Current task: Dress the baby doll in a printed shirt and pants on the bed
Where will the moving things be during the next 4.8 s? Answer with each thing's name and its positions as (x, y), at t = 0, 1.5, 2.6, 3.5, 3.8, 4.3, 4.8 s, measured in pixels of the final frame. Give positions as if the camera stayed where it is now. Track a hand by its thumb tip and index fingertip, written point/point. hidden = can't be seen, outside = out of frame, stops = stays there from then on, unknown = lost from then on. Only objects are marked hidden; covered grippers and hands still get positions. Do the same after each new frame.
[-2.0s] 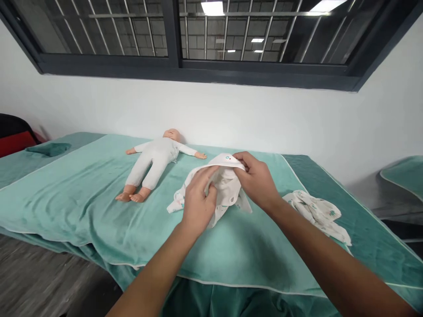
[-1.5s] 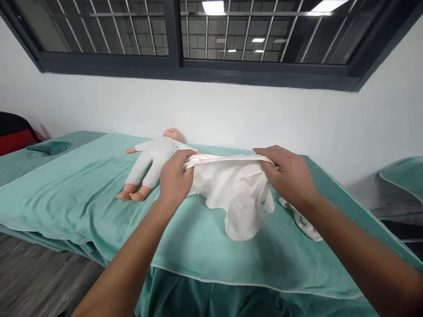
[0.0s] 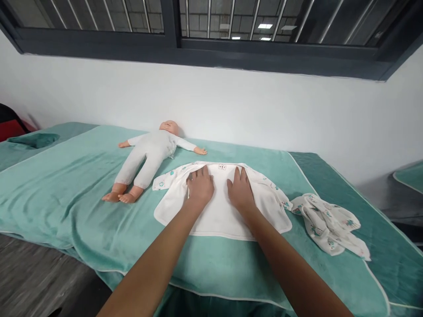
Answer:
white printed baby shirt: (222, 199) (221, 187) (226, 187) stops
left hand: (210, 176)/(205, 166) (215, 174)/(207, 166) (215, 179)/(211, 171) (215, 179)/(211, 171) (214, 179)/(213, 174) stops
right hand: (230, 179)/(236, 168) (225, 176)/(231, 168) (274, 178)/(276, 177) (260, 179)/(259, 172) (229, 180)/(230, 172) (246, 174)/(245, 168) (257, 168)/(256, 161)

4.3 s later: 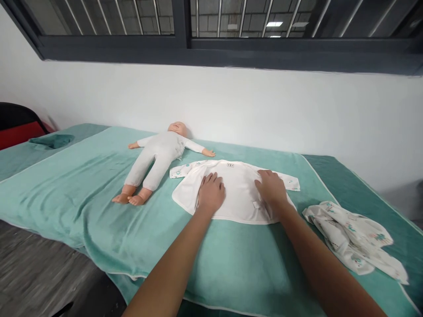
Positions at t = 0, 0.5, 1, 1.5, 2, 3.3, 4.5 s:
baby doll with white cloth body: (162, 151) (162, 151) (162, 151) (162, 151) (162, 151) (185, 152) (231, 188)
left hand: (222, 183)/(222, 180) (221, 183)/(223, 180) (215, 182)/(221, 175) (210, 187)/(213, 183) (200, 187)/(205, 183) (176, 148)/(182, 155) (208, 189)/(211, 183)
right hand: (258, 178)/(256, 172) (269, 172)/(267, 165) (244, 181)/(247, 173) (237, 178)/(237, 169) (209, 176)/(212, 166) (192, 124)/(199, 131) (196, 168)/(197, 161)

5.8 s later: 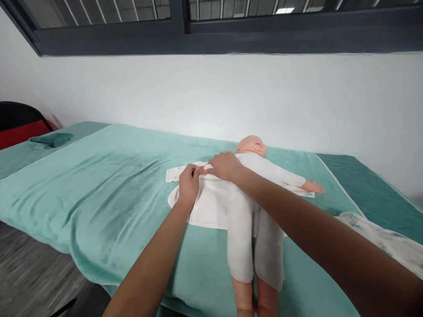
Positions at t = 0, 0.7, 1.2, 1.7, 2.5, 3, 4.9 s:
white printed baby shirt: (221, 199) (219, 196) (210, 200) (222, 191) (215, 187) (218, 187) (255, 188)
baby doll with white cloth body: (251, 194) (252, 194) (242, 186) (232, 185) (234, 187) (233, 187) (227, 178)
left hand: (198, 167)/(199, 171) (199, 169)/(198, 171) (213, 155)/(213, 158) (244, 155)/(236, 157) (176, 177)/(175, 166) (187, 174)/(195, 163) (258, 166)/(258, 160)
right hand: (206, 170)/(213, 170) (275, 165)/(277, 173) (258, 164)/(260, 161) (248, 170)/(248, 166) (248, 169)/(248, 164) (270, 162)/(267, 169) (286, 149)/(279, 158)

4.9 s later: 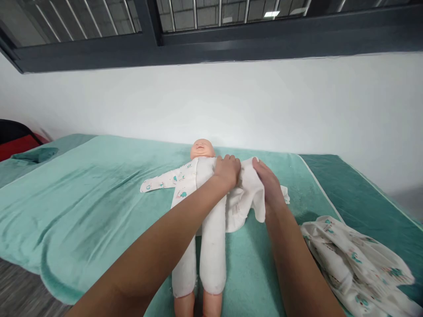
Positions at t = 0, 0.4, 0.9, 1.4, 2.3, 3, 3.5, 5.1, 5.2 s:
white printed baby shirt: (231, 195) (213, 187) (207, 189) (204, 190) (203, 190) (203, 193) (200, 192) (215, 178) (215, 179)
baby doll with white cloth body: (204, 187) (205, 196) (204, 200) (204, 200) (204, 200) (204, 200) (204, 200) (215, 188) (215, 189)
left hand: (237, 172)/(238, 166) (222, 164)/(228, 163) (200, 161)/(200, 163) (203, 164)/(200, 168) (179, 226)/(182, 208) (167, 228)/(169, 212) (174, 227)/(182, 222) (183, 174)/(187, 169) (170, 172)/(174, 169)
right hand: (252, 158)/(249, 166) (215, 181)/(215, 164) (218, 212)/(218, 194) (217, 213)/(223, 211) (225, 218)/(230, 222) (236, 233)/(237, 213) (209, 232)/(196, 214) (246, 172)/(238, 173) (258, 174)/(250, 174)

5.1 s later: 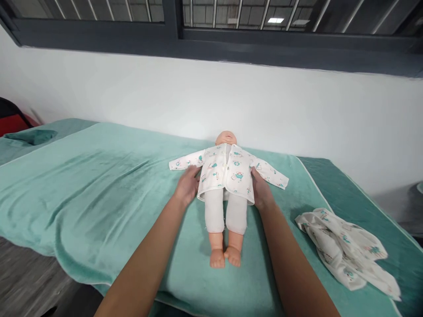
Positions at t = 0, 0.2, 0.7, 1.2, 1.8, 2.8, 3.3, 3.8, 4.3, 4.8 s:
white printed baby pants: (344, 247) (344, 247) (344, 247) (344, 247) (344, 247) (344, 247) (336, 244) (287, 231) (219, 242) (191, 229)
left hand: (197, 165)/(198, 161) (183, 163)/(185, 161) (175, 161)/(171, 158) (182, 165)/(179, 158) (189, 172)/(177, 161) (186, 180)/(178, 168) (191, 214)/(194, 202) (210, 212)/(210, 189) (217, 174)/(192, 158) unknown
right hand: (255, 167)/(246, 168) (264, 170)/(257, 170) (280, 171)/(279, 165) (282, 174)/(294, 168) (275, 174)/(285, 168) (260, 192)/(264, 177) (351, 251)/(373, 274) (280, 199)/(271, 197) unknown

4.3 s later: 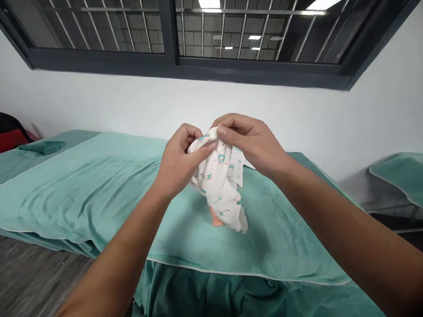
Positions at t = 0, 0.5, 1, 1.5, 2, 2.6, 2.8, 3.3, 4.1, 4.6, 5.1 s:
white printed baby pants: (218, 178) (205, 172) (209, 178) (219, 186) (222, 192) (217, 193) (218, 213) (225, 227) (225, 198) stops
baby doll with white cloth body: (216, 217) (216, 217) (216, 217) (216, 217) (216, 217) (216, 217) (216, 217) (216, 217) (241, 168) (236, 163) (231, 159)
left hand: (215, 144)/(203, 140) (198, 107)/(184, 124) (211, 112)/(210, 123) (221, 144)/(223, 153) (229, 160)/(233, 158) (224, 167)/(228, 169) (230, 188)/(229, 187) (235, 210)/(234, 213) (232, 186)/(236, 179) (224, 181)/(221, 177) (224, 182)/(219, 182)
right hand: (219, 129)/(219, 137) (217, 140)/(222, 154) (223, 135)/(210, 148) (233, 139)/(218, 154) (239, 136)/(222, 148) (236, 157)/(224, 159) (234, 191)/(225, 193) (239, 210)/(233, 209) (246, 179)/(246, 182) (232, 183)/(231, 178) (226, 171)/(230, 171)

